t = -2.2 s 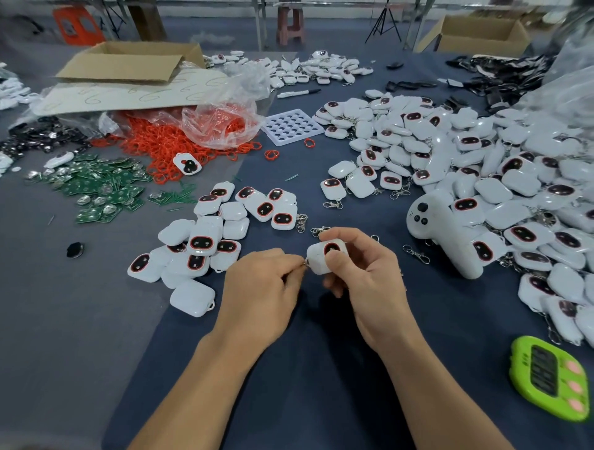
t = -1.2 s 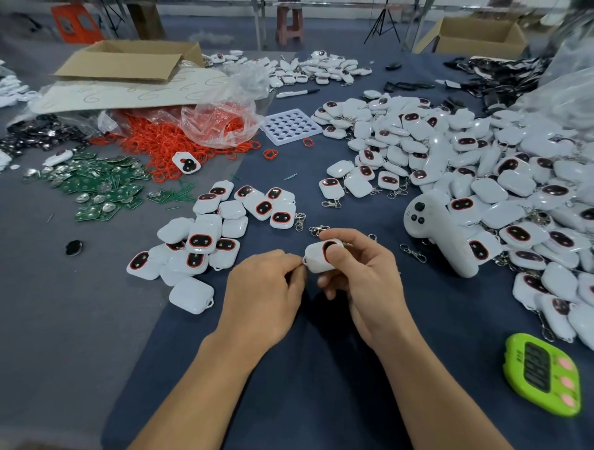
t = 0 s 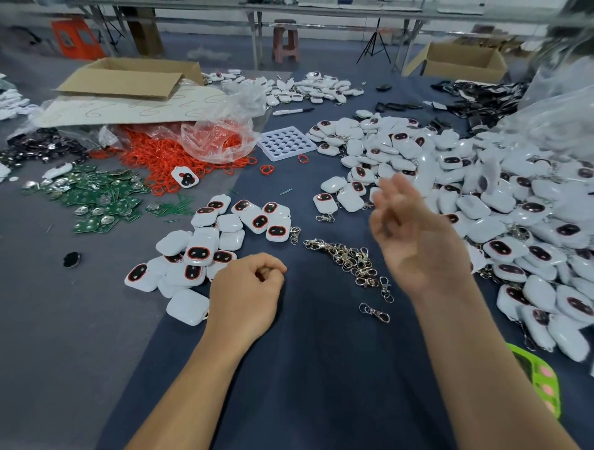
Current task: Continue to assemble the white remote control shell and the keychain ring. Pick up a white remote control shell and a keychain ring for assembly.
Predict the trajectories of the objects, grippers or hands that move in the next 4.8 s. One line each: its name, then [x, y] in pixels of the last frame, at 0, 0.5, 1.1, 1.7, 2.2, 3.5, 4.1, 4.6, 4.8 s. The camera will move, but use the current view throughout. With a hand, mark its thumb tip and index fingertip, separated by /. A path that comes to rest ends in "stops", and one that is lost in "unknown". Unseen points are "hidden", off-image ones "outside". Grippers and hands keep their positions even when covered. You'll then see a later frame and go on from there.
white remote control shell: [278, 228] [278, 228] [287, 236] [299, 240] [314, 252] [309, 261] [324, 255] [320, 266] [329, 259]
metal keychain ring with clasp: [316, 245] [316, 245] [325, 257] [298, 277] [298, 277] [277, 258] [292, 259] [295, 265] [300, 261]
left hand: [274, 272]/[288, 272] [278, 276]/[285, 246] [289, 246]/[288, 221] [306, 240]/[307, 228] [277, 273]/[292, 261] [270, 261]/[281, 238] [288, 265]/[299, 254] [289, 268]/[296, 262] [297, 266]/[305, 262]
right hand: [386, 202]/[392, 180] [308, 257]/[310, 235] [314, 259]/[308, 259] [311, 241]/[296, 258] [315, 248]/[311, 258] [288, 269]/[301, 269] [296, 264]/[292, 260] [298, 269]/[298, 273] [306, 264]/[303, 268]

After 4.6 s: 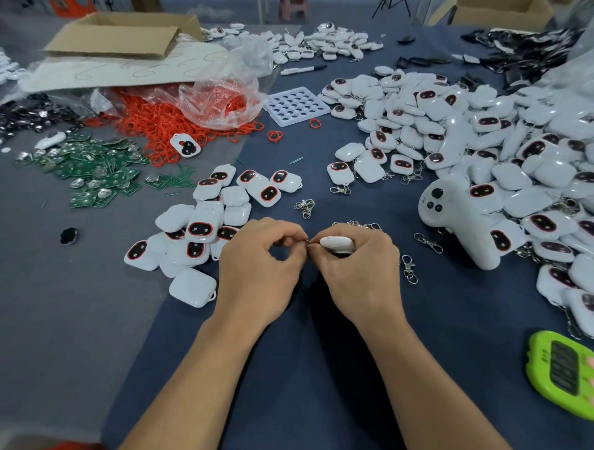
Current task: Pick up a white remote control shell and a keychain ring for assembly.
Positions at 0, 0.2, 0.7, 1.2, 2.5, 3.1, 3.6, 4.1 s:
white remote control shell: [337, 244] [348, 237] [341, 241] [344, 240] [352, 229] [331, 244] stops
metal keychain ring with clasp: [307, 243] [313, 238] [309, 242] [314, 246] [311, 257] [312, 259] [313, 259] hidden
left hand: [301, 246]/[309, 240] [310, 244]/[319, 239] [303, 246]/[315, 240] [306, 255]/[319, 249] [308, 262]/[307, 264] [311, 263]/[314, 262] [310, 263]/[316, 263] [308, 262]/[310, 265]
right hand: [311, 247]/[311, 252] [320, 242]/[317, 246] [314, 245]/[312, 248] [320, 250]/[313, 250] [341, 233]/[346, 221] [325, 245]/[329, 236] [327, 246]/[328, 234] [322, 248]/[323, 239]

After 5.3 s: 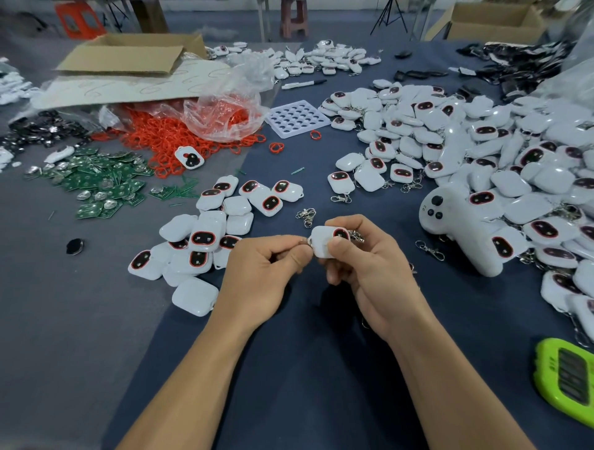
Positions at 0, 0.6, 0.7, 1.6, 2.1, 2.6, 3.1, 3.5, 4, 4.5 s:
metal keychain ring with clasp: [308, 243] [310, 246] [311, 244] [309, 249] [308, 247] [311, 259] [302, 251] [311, 258] [310, 250] [299, 257]
left hand: [308, 248]/[321, 249] [308, 248]/[314, 258] [309, 249]/[320, 255] [305, 254]/[318, 232] [309, 255]/[318, 246] [302, 263]/[303, 273] [314, 249]/[325, 246] [306, 260]/[305, 274] [311, 254]/[319, 265] [304, 254]/[302, 269]
right hand: [327, 245]/[326, 231] [333, 246]/[328, 231] [333, 245]/[328, 230] [334, 235]/[329, 235] [335, 236]/[327, 231] [328, 253]/[323, 240] [337, 238]/[328, 228] [330, 245]/[323, 232] [337, 237]/[326, 228] [329, 244]/[323, 233]

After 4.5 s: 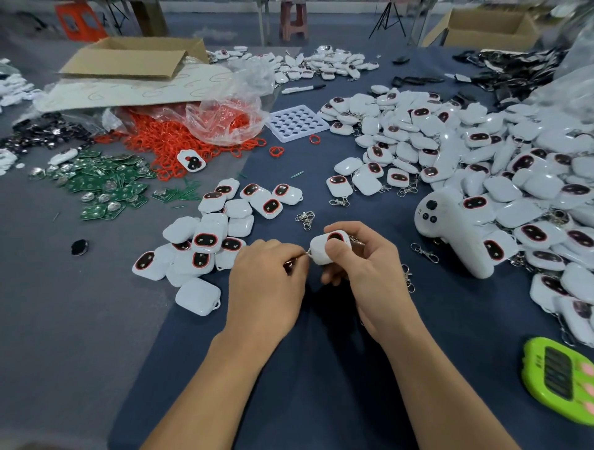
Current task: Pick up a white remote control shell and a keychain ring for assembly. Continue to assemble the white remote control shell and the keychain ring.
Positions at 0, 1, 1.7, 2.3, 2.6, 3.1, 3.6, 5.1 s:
white remote control shell: [329, 248] [548, 206] stops
white remote control shell: [210, 234] hidden [297, 234] [322, 233] [332, 228] [329, 230] [326, 233] [338, 258]
metal keychain ring with clasp: hidden [341, 245] [303, 258] [308, 256] [310, 254] [312, 257] [307, 257] [305, 258]
left hand: [304, 256]/[301, 271] [243, 256]/[230, 226] [289, 238]/[293, 210] [305, 272]/[323, 234] [301, 258]/[317, 250] [313, 266]/[316, 253] [295, 266]/[309, 248] [298, 259]/[306, 249]
right hand: [328, 246]/[322, 236] [338, 253]/[327, 226] [316, 247]/[298, 239] [321, 242]/[315, 230] [332, 237]/[329, 228] [328, 239]/[325, 230] [326, 240]/[323, 231] [308, 258]/[306, 254]

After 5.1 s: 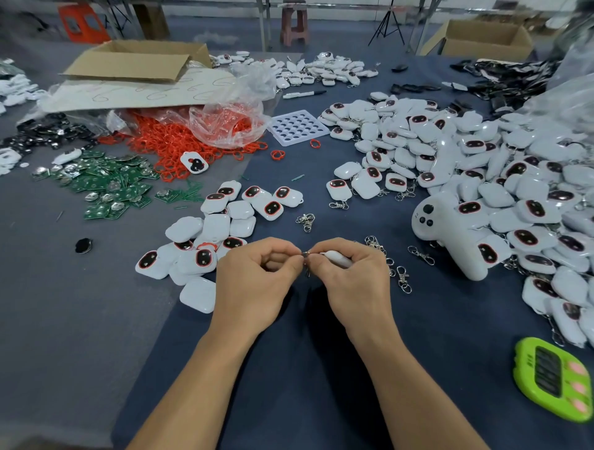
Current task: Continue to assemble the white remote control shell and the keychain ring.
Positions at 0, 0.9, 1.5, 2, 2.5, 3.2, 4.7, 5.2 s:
white remote control shell: [338, 259] [332, 261] [339, 260] [332, 262] [321, 248] stops
left hand: [298, 259]/[306, 250] [298, 269]/[305, 259] [302, 271]/[315, 264] [294, 275]/[304, 276] [293, 261]/[291, 265] [290, 279]/[289, 283] [296, 270]/[298, 266] [294, 260]/[299, 258]
right hand: [308, 259]/[306, 255] [307, 260]/[301, 259] [314, 265]/[307, 266] [307, 267]/[300, 265] [312, 256]/[312, 222] [325, 254]/[324, 245] [331, 253]/[325, 240] [323, 262]/[321, 249]

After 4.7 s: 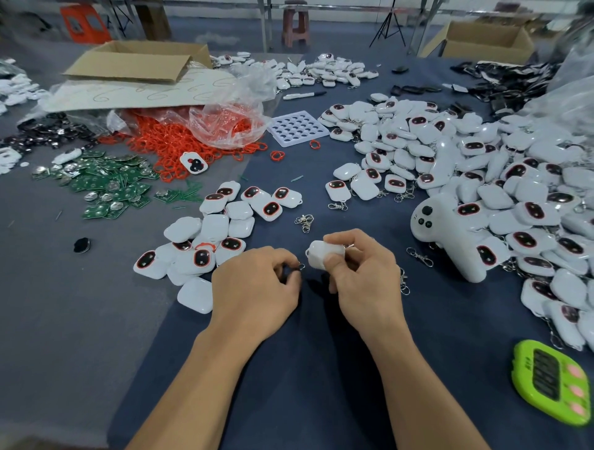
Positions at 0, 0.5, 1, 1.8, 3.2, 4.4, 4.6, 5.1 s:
left hand: [294, 271]/[297, 267] [292, 261]/[297, 259] [300, 266]/[308, 264] [297, 280]/[306, 276] [295, 276]/[295, 281] [298, 276]/[306, 268] [305, 271]/[310, 258] [308, 271]/[305, 278]
right hand: [329, 254]/[323, 241] [321, 263]/[319, 250] [310, 266]/[310, 265] [313, 270]/[306, 274] [313, 263]/[308, 252] [322, 269]/[313, 255] [329, 266]/[318, 256] [324, 267]/[312, 252]

